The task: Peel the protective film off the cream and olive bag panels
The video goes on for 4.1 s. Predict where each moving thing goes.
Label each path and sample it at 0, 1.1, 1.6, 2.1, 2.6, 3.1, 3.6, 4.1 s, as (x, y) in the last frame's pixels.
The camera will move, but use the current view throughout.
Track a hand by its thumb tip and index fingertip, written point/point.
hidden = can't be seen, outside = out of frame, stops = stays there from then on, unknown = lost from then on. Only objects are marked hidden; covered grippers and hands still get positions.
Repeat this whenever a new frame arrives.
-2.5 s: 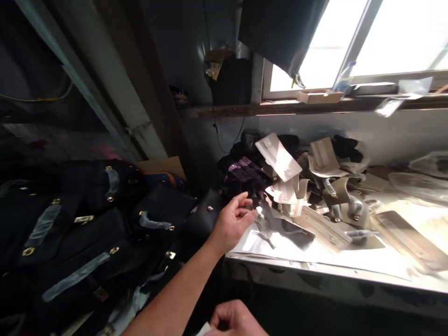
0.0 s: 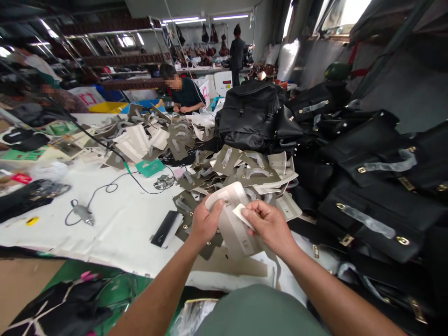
long pale backing strip: (258, 237) (268, 277) (258, 270) (271, 272) (271, 280) (283, 286) (286, 203) (254, 272)
cream and olive bag panel: (234, 219) (252, 262) (238, 262) (243, 241) (234, 208) (238, 205) (245, 209) (222, 203)
left hand: (222, 201)/(224, 199) (251, 231)/(251, 230) (224, 222)/(229, 219) (243, 259)/(254, 250) (243, 237)/(248, 234) (255, 245)/(254, 238) (263, 241)/(258, 233) (234, 218)/(229, 214)
right hand: (243, 210)/(246, 217) (253, 253)/(258, 264) (255, 255)/(260, 263) (259, 229)/(262, 236) (254, 246)/(265, 259) (262, 251)/(266, 257) (261, 252)/(270, 263) (255, 274)/(262, 285)

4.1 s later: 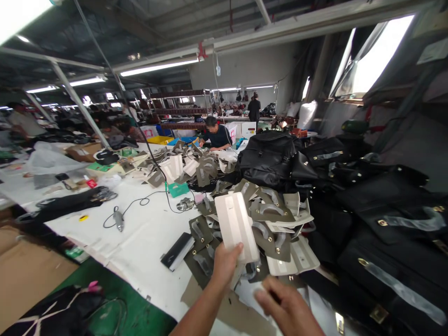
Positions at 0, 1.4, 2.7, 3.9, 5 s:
long pale backing strip: (256, 299) hidden (270, 244) (282, 293) outside
cream and olive bag panel: hidden hidden hidden (254, 237) (265, 263)
left hand: (244, 244)/(240, 241) outside (235, 209)/(239, 203) (246, 220)/(247, 226) (271, 261)/(266, 247)

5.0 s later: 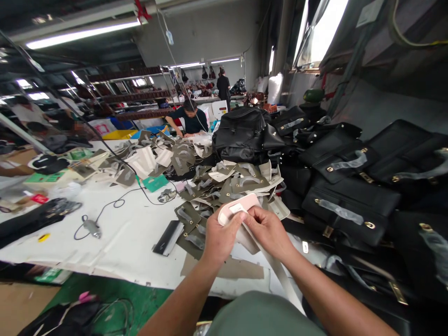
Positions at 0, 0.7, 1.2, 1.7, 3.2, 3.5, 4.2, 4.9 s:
long pale backing strip: (279, 271) (281, 267) (267, 243) (271, 256) hidden hidden (276, 246) hidden
cream and olive bag panel: (239, 217) (234, 209) (236, 199) (230, 189) outside hidden hidden hidden
left hand: (243, 213)/(239, 205) (223, 186)/(224, 189) (244, 217)/(249, 217) (243, 218)/(246, 217) outside outside (274, 229)/(275, 231) (231, 191)/(237, 184)
right hand: (244, 214)/(252, 227) (250, 216)/(254, 227) (255, 205)/(258, 215) (245, 217)/(255, 232) unknown

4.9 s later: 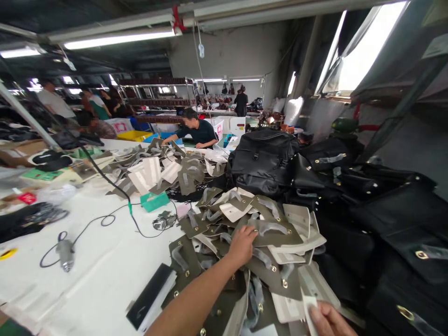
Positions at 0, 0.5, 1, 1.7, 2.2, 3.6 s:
cream and olive bag panel: (274, 231) (274, 231) (302, 259) outside outside outside
left hand: (252, 244)/(261, 234) (258, 244)/(265, 238) (289, 276)/(287, 272) outside outside outside

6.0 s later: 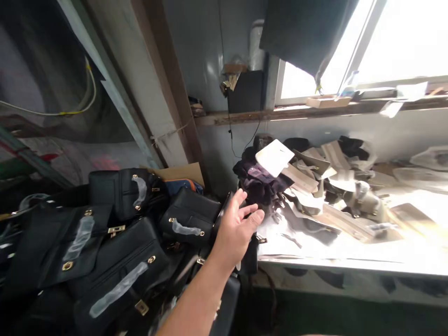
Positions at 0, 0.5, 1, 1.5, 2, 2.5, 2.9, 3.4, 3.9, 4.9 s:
left hand: (262, 208)/(245, 187) outside unknown

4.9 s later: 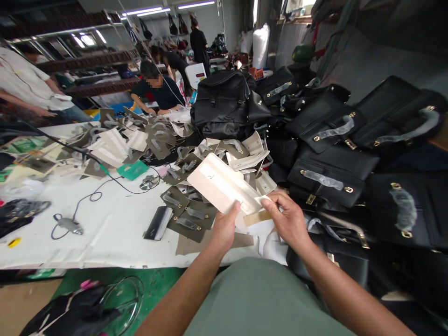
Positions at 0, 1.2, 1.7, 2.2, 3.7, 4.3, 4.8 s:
long pale backing strip: (268, 219) (231, 241) hidden hidden (253, 190) (253, 191) (256, 203)
cream and olive bag panel: (224, 187) (221, 169) (446, 268) hidden hidden hidden hidden
cream and olive bag panel: (249, 161) (249, 161) hidden hidden (246, 160) (250, 162) (246, 175)
left hand: (239, 201)/(239, 197) (235, 185)/(232, 188) (424, 277)/(413, 266) outside (234, 164)/(229, 164) (237, 164)/(235, 163) (233, 163)/(232, 167)
right hand: (263, 201)/(265, 210) (231, 242)/(236, 244) unknown

